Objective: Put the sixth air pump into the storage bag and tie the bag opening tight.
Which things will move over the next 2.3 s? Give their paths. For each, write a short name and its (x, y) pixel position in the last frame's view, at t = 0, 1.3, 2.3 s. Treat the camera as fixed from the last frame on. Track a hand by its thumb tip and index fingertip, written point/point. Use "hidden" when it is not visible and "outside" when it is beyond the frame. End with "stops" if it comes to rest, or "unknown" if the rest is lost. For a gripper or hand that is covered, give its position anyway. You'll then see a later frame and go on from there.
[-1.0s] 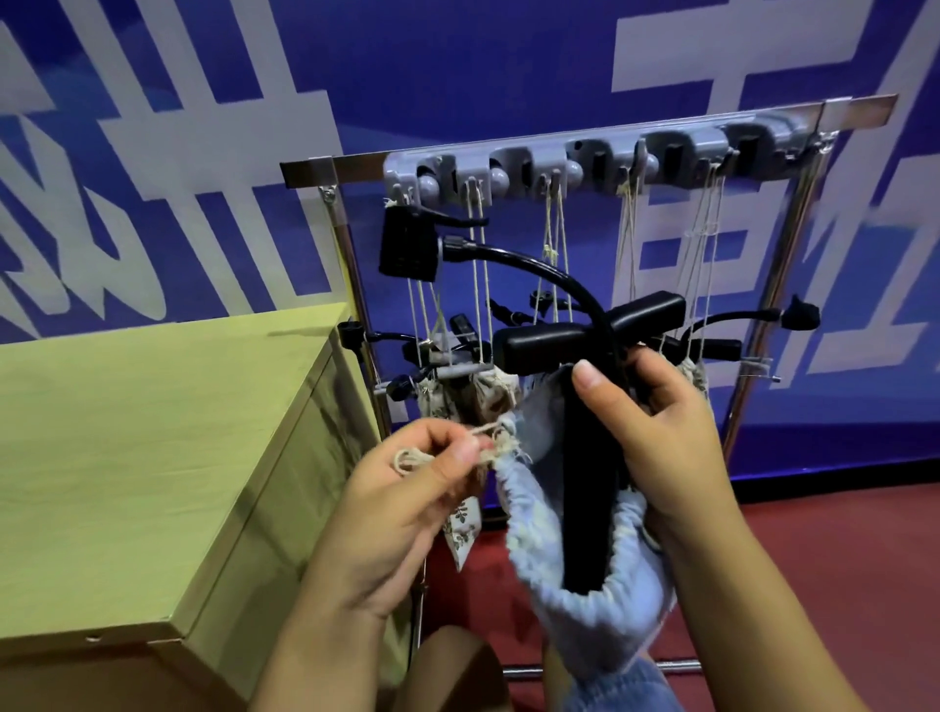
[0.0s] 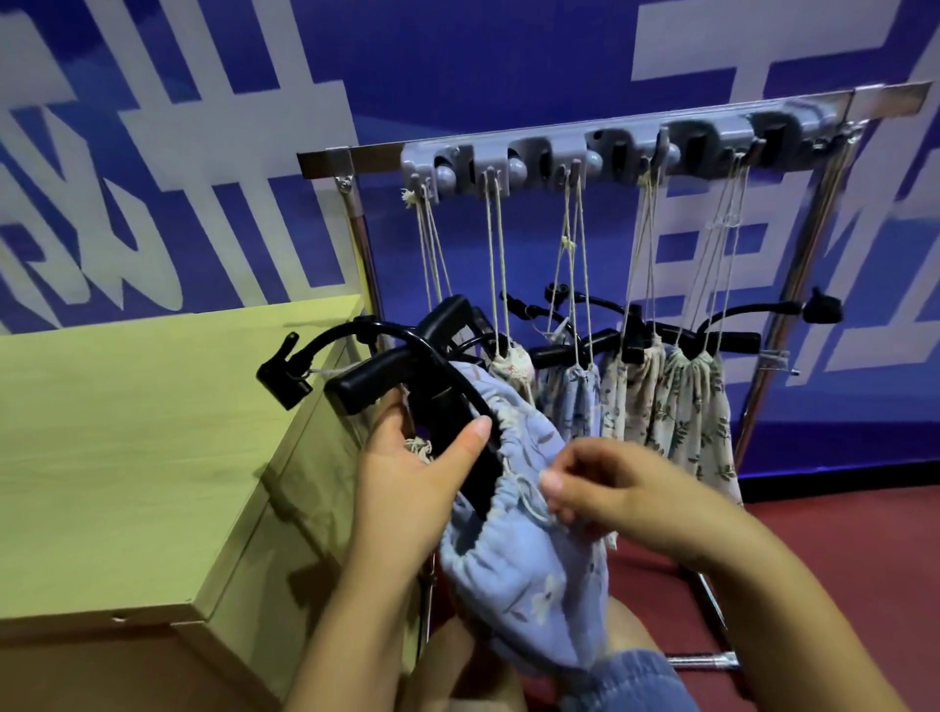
black air pump: (441, 404) (483, 366) (716, 346)
light blue drawstring bag: (532, 565) (496, 509) (749, 449)
left hand: (485, 418)/(457, 393) (265, 330)/(206, 265) (811, 80)/(803, 124)
right hand: (541, 483)/(542, 495) (668, 240)/(690, 280) (724, 8)/(731, 95)

